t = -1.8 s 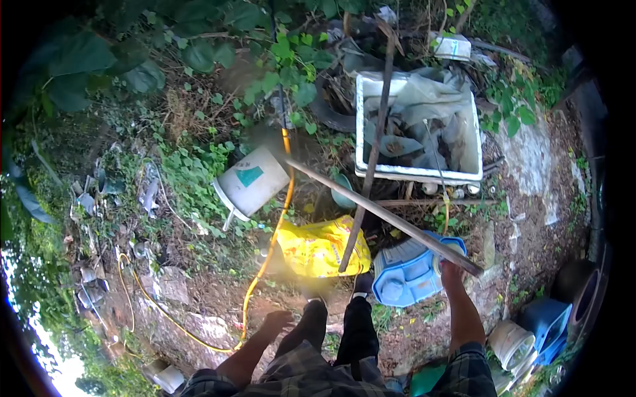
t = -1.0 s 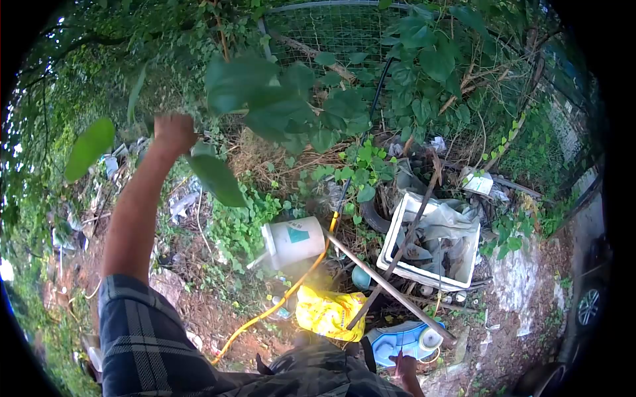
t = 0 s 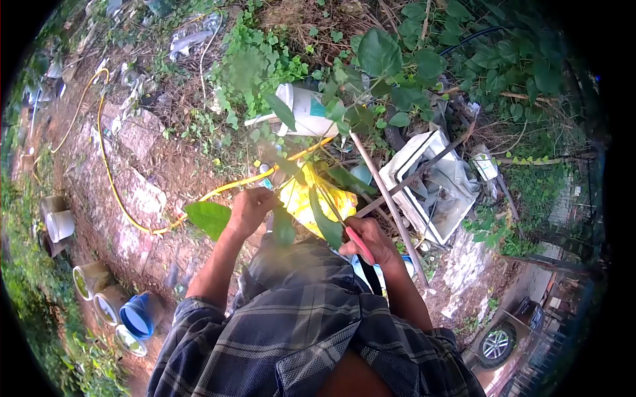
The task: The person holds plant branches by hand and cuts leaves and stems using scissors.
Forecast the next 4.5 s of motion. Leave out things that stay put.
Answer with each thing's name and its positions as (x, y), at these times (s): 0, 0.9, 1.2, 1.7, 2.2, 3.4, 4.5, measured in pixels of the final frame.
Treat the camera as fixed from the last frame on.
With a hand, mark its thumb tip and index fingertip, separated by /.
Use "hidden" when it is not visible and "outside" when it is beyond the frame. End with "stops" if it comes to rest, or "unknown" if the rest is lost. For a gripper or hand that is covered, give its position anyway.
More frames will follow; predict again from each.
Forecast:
red-handled scissors: (348, 230) (355, 209) (411, 187) (376, 147) (394, 97) (368, 139) (371, 139)
long leafy branch: (313, 154) (342, 130) (345, 137) (333, 158) (320, 154) (330, 149) (331, 144)
left hand: (275, 200)/(275, 201) (319, 189)/(316, 186) (298, 207)/(296, 207) (279, 238)/(277, 238) (255, 222)/(255, 218) (273, 234)/(269, 232) (262, 225)/(260, 226)
right hand: (344, 250)/(345, 239) (348, 228)/(355, 224) (398, 200)/(407, 200) (378, 150)/(385, 157) (392, 101)/(399, 110) (372, 123)/(360, 136) (367, 137)/(377, 144)

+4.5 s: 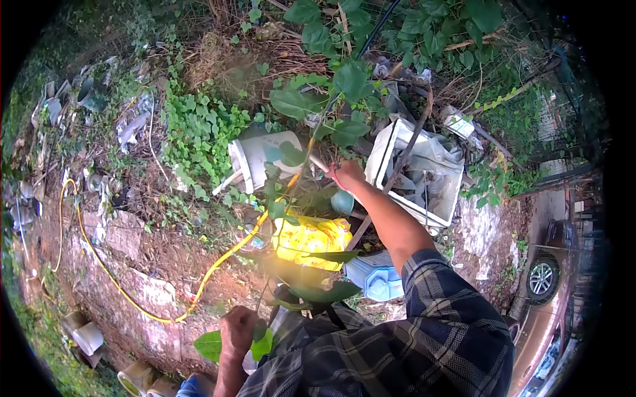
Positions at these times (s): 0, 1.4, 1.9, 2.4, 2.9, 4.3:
red-handled scissors: (331, 173) (334, 144) (340, 129) (333, 151) (345, 144) (350, 128)
long leafy branch: (291, 200) (304, 199) (310, 197) (302, 195) (300, 190) (307, 186)
left hand: (254, 317)/(252, 318) (272, 319)/(270, 321) (278, 318)/(279, 321) (271, 318)/(269, 319) (266, 315)/(264, 316) (268, 310)/(268, 314)
right hand: (325, 173)/(338, 175) (328, 151)/(345, 151) (330, 128)/(342, 139) (329, 152)/(343, 155) (342, 146)/(353, 152) (338, 118)/(349, 130)

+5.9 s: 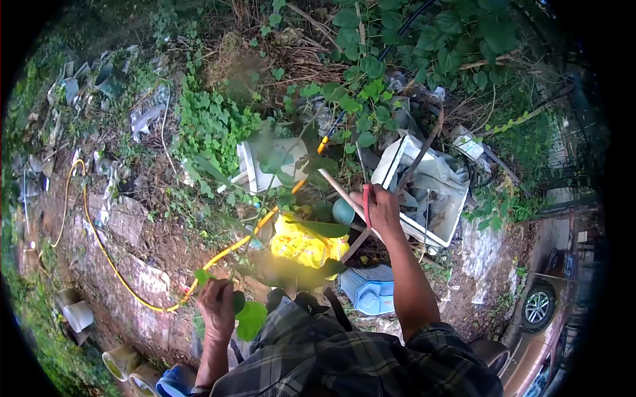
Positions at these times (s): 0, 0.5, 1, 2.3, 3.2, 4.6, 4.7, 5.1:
red-handled scissors: (366, 194) (339, 216) (299, 229) (314, 239) (305, 220) (288, 228) (277, 219) (284, 266)
long leafy branch: (268, 203) (268, 245) (242, 264) (258, 269) (252, 268) (245, 281) (240, 279) (242, 271)
left hand: (230, 287)/(228, 287) (232, 315)/(232, 312) (217, 313)/(216, 312) (231, 318)/(229, 317) (237, 319)/(234, 318) (233, 323)/(229, 322) (224, 317)/(220, 317) (219, 302)/(215, 304)
right hand: (352, 197)/(367, 198) (332, 224)/(349, 217) (298, 215)/(300, 223) (306, 245)/(312, 243) (299, 231)/(314, 227) (298, 225)/(306, 219) (283, 235)/(300, 226) (281, 271)/(271, 274)

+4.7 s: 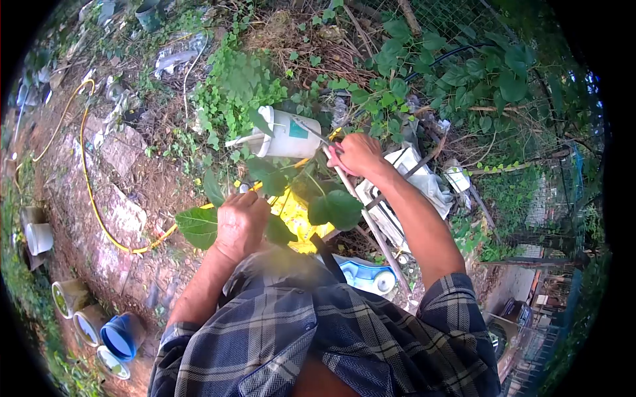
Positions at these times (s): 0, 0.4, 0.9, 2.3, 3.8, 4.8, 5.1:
red-handled scissors: (331, 146) (327, 185) (335, 185) (344, 152) (330, 181) (342, 183) (351, 186)
long leafy branch: (298, 176) (303, 167) (309, 170) (294, 166) (301, 154) (315, 146) (334, 156)
left hand: (263, 214)/(260, 212) (267, 195)/(263, 194) (279, 202)/(277, 201) (262, 195)/(258, 195) (268, 172)/(267, 165) (299, 171)/(292, 165) (325, 180)/(317, 174)
right hand: (333, 158)/(346, 158) (323, 188)/(312, 190) (329, 185)/(318, 192) (338, 158)/(353, 164) (331, 183)/(344, 188) (329, 190)/(328, 199) (336, 197)/(345, 206)

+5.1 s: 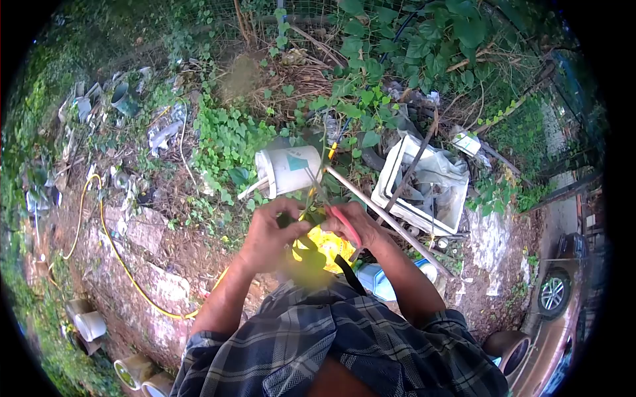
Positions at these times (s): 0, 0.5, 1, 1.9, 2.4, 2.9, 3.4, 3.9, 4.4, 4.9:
red-handled scissors: (334, 210) (340, 244) (354, 231) (348, 200) (360, 207) (361, 232) (380, 271) (381, 318) (377, 278) (368, 225)
long leafy branch: (312, 189) (333, 173) (321, 163) (344, 165) (363, 119) (363, 119) (363, 119) (363, 119) (367, 26) (329, 150)
left hand: (302, 217)/(293, 215) (336, 160)/(336, 168) (308, 181)/(313, 187) (319, 221)/(320, 222) (295, 188)/(289, 184) (346, 156)/(351, 159) (269, 180)/(268, 181) outside (337, 8)/(337, 1) (319, 174)/(316, 179)
right hand: (322, 226)/(336, 229) (340, 251)/(345, 248) (348, 236)/(351, 246) (343, 208)/(356, 210) (357, 210)/(366, 220) (359, 233)/(368, 238) (376, 270)/(384, 280) (372, 316)/(379, 326) (371, 327)/(372, 339) (361, 222)/(365, 235)

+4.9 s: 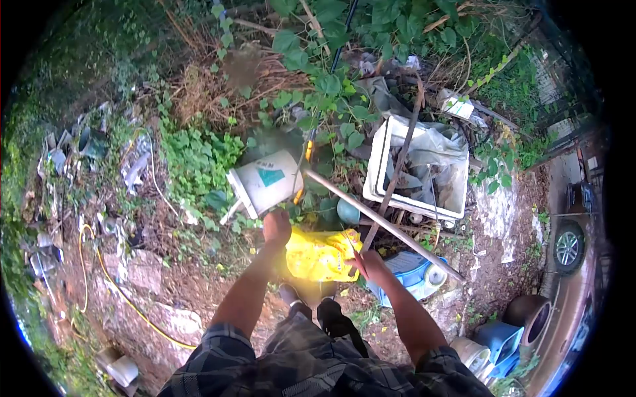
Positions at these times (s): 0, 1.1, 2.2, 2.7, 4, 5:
red-handled scissors: (358, 258) (381, 316) hidden (273, 269) (250, 72) (252, 54)
long leafy branch: (301, 159) (281, 152) (244, 136) (247, 116) (262, 90) (269, 92)
left hand: (286, 210)/(285, 215) (262, 194)/(261, 198) (178, 162)/(179, 165) (176, 137)/(177, 142) (206, 65)/(205, 68) (215, 56)/(216, 60)
right hand: (348, 257)/(356, 270) (377, 317)/(375, 319) (253, 359)/(254, 366) (262, 258)/(268, 265) (236, 79)/(250, 83) (244, 58)/(257, 58)

